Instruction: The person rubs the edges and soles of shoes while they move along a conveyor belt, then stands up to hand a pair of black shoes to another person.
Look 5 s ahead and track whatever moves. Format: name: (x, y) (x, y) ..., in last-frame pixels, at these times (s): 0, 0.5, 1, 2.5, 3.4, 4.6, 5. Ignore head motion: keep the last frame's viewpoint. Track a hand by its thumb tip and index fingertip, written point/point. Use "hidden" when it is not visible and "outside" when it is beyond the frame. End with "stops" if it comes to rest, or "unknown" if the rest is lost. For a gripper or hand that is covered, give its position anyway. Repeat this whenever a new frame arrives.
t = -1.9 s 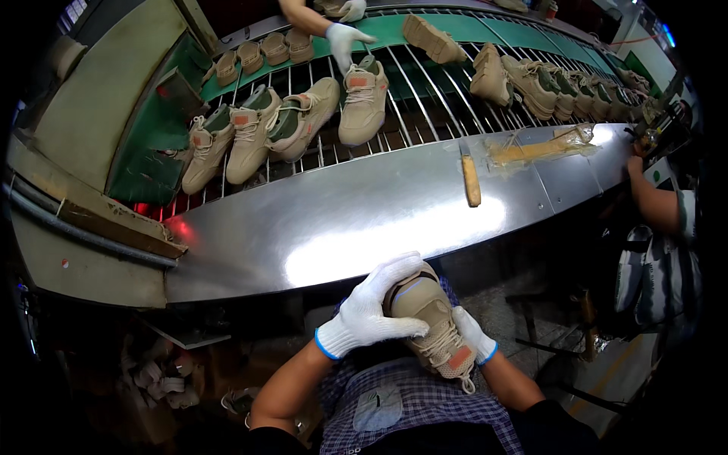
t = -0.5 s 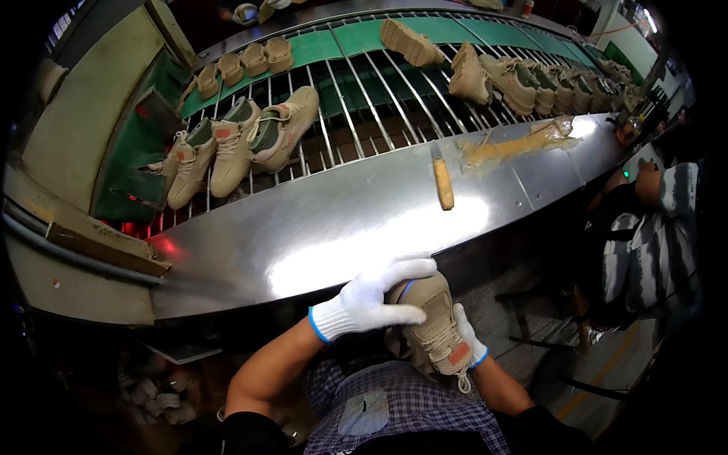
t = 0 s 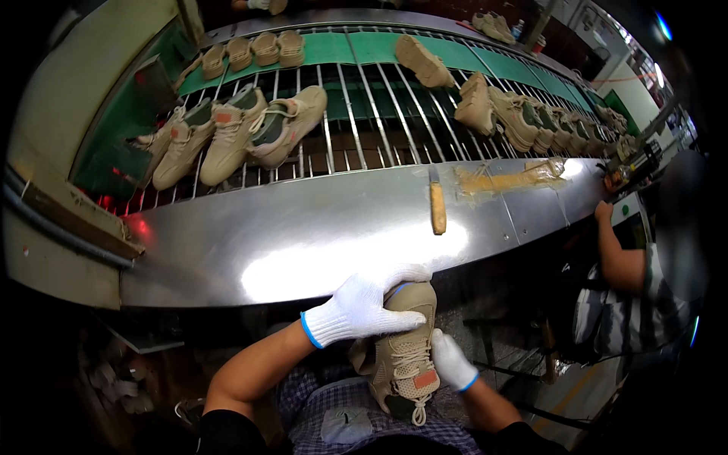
beige sneaker with tan sole: (406, 345) (405, 361) (403, 360) (336, 355) (331, 357) (318, 370) (317, 358)
left hand: (419, 322)/(420, 273) (382, 339)/(375, 308) (385, 357)/(394, 301) (313, 334)/(317, 279) (320, 330)/(324, 279) (329, 285)/(321, 293) (309, 269)/(314, 275)
right hand: (424, 333)/(410, 323) (416, 340)/(413, 284) (416, 344)/(416, 289) (364, 365)/(362, 309) (325, 289)/(338, 291) (350, 366)/(330, 327) (330, 341)/(346, 301)

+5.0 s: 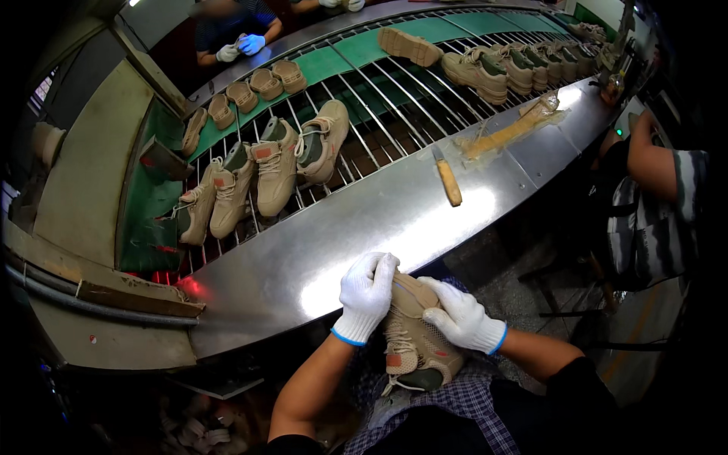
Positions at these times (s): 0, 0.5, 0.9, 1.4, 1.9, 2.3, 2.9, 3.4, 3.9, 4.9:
beige sneaker with tan sole: (419, 333) (422, 339) (415, 331) (416, 324) (408, 327) (398, 342) (421, 319) (403, 323) (402, 322) (351, 292)
left hand: (389, 258)/(393, 263) (389, 260)/(391, 266) (360, 258)/(366, 249) (349, 288)/(363, 275) (409, 349)/(387, 298) (386, 356)/(367, 305) (416, 323)/(406, 305) (423, 360)/(391, 337) (417, 356)/(385, 335) (339, 357)/(281, 278)
right hand: (425, 314)/(427, 276) (411, 295)/(409, 288) (389, 267)/(380, 260) (429, 359)/(435, 268) (414, 282)/(394, 277) (458, 317)/(446, 319) (431, 367)/(434, 327) (422, 368)/(418, 324) (418, 366)/(413, 312) (351, 300)/(329, 259)

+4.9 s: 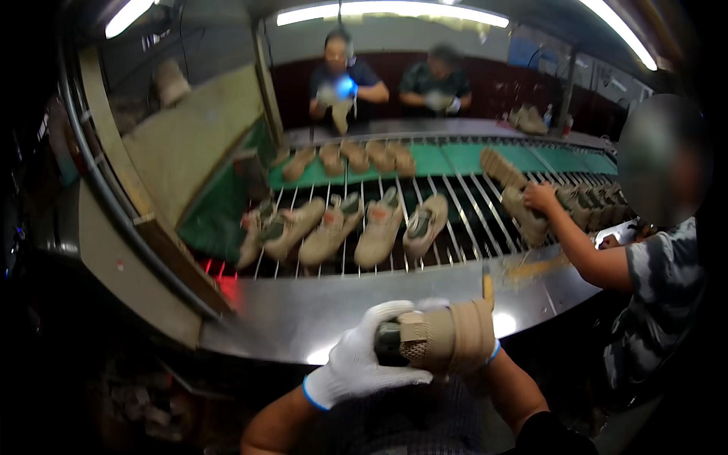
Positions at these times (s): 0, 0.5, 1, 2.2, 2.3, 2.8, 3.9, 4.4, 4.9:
beige sneaker with tan sole: (438, 338) (403, 263) (371, 268) (344, 272) (344, 273) (338, 270) (381, 311) (376, 318) (375, 320)
left hand: (426, 380)/(406, 304) (407, 264)/(373, 227) (365, 267)/(329, 241) (337, 281)/(297, 256) (338, 281)/(296, 257) (329, 271)/(291, 253) (398, 344)/(403, 319) (395, 354)/(408, 333) (388, 360)/(403, 343)
right hand: (420, 351)/(412, 313) (405, 210)/(395, 201) (377, 246)/(382, 219) (368, 273)/(371, 270) (366, 272)/(371, 269) (355, 266)/(362, 255) (424, 300)/(420, 293) (412, 322)/(423, 315) (373, 296)/(378, 289)

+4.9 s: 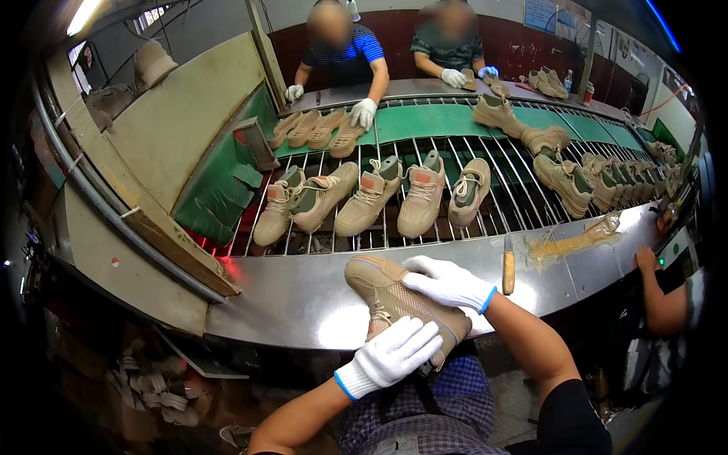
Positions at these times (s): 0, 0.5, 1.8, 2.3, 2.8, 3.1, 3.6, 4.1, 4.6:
beige sneaker with tan sole: (406, 307) (401, 301) (404, 327) (415, 321) (405, 312) (477, 219) (532, 190) stops
tan rubber sole: (325, 129) (325, 129) (325, 129) (325, 129) (325, 129) (325, 129) (325, 129) (325, 129) (305, 146)
wooden-handled knife: (508, 267) (508, 267) (509, 266) (503, 266) (489, 282) stops
left hand: (420, 353)/(437, 335) (420, 348)/(436, 331) (353, 334)/(335, 335) (384, 331)/(385, 279) (374, 322)/(361, 288) (328, 318)/(312, 296) (294, 260)/(278, 241) (288, 169)/(289, 182) (307, 170)/(309, 169)
right hand: (405, 281)/(408, 269) (401, 272)/(397, 266) (509, 294)/(509, 281) (504, 282)/(512, 258) (453, 316)/(451, 288) (513, 248)/(527, 217) (517, 214)/(523, 187) (354, 172)/(349, 156) (342, 160)/(345, 154)

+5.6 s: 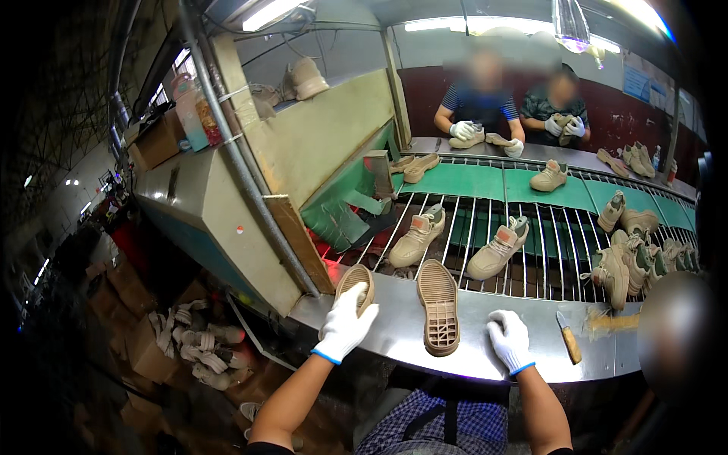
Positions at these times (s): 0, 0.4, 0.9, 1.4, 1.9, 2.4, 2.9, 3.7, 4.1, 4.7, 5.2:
beige laced shoe upper: (497, 250) (497, 250) (491, 261) (517, 306) (504, 405) (510, 416) (482, 427) (476, 422) (454, 416) (453, 428) (464, 429)
tan rubber sole: (438, 307) (438, 307) (431, 306) (434, 305) (441, 309) (482, 388) (473, 399) (479, 392) (445, 407) (476, 386) (478, 398)
tan rubber sole: (353, 293) (341, 306) stops
left hand: (374, 307)/(360, 284) (415, 264)/(401, 246) (422, 330)/(412, 313) (429, 322)/(420, 308) (436, 266)/(421, 268) (492, 357)/(500, 336) (475, 424)/(491, 374) (469, 410)/(481, 370) (473, 389)/(488, 357) (460, 404)/(460, 380) (458, 422)/(477, 383)
right hand: (488, 326)/(490, 318) (496, 299)/(502, 283) (508, 217)/(511, 220) (521, 297)/(524, 278) (535, 384)/(491, 391) (542, 405)/(499, 404) (500, 423)/(471, 424) (490, 416)/(466, 418) (493, 402)/(482, 399) (475, 410)/(485, 370) (492, 409)/(499, 375)

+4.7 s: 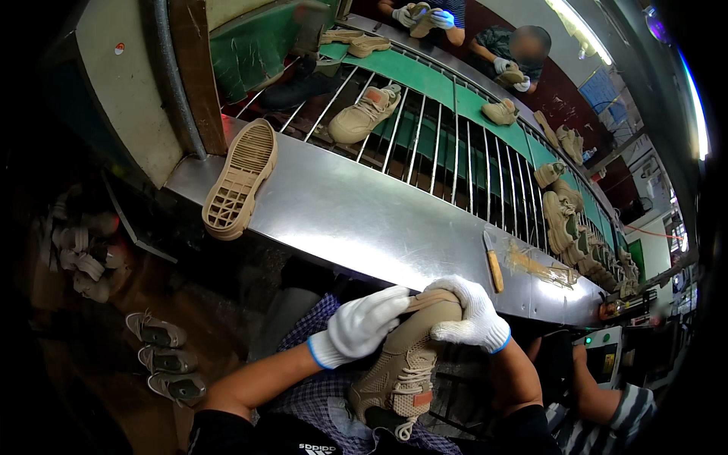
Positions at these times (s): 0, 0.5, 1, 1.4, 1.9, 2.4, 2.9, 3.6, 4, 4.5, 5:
beige laced shoe upper: (407, 362) (417, 364) (417, 365) (418, 360) (376, 345) (373, 338) (371, 337) (369, 346) (369, 342) (369, 324) (387, 341)
tan rubber sole: (419, 304) (419, 318) (422, 319) (422, 317) (366, 292) (402, 307) (409, 340) (404, 308) (399, 312) (397, 295) (413, 294)
left hand: (396, 323)/(402, 295) (398, 347)/(416, 300) (398, 337)/(429, 299) (392, 345)/(426, 299) (386, 342)/(378, 269) (378, 259)/(387, 265) (383, 252)/(390, 263) (407, 277)/(396, 278) (405, 274)/(393, 277) (373, 234)/(380, 250) (405, 258)/(403, 263)
right hand: (427, 337)/(429, 285) (444, 336)/(444, 294) (454, 340)/(449, 297) (453, 335)/(449, 294) (399, 286)/(375, 276) (408, 343)/(422, 306) (397, 277)/(398, 274) (403, 324)/(416, 288) (393, 331)/(399, 291) (381, 346)/(399, 301) (387, 318)/(412, 265)

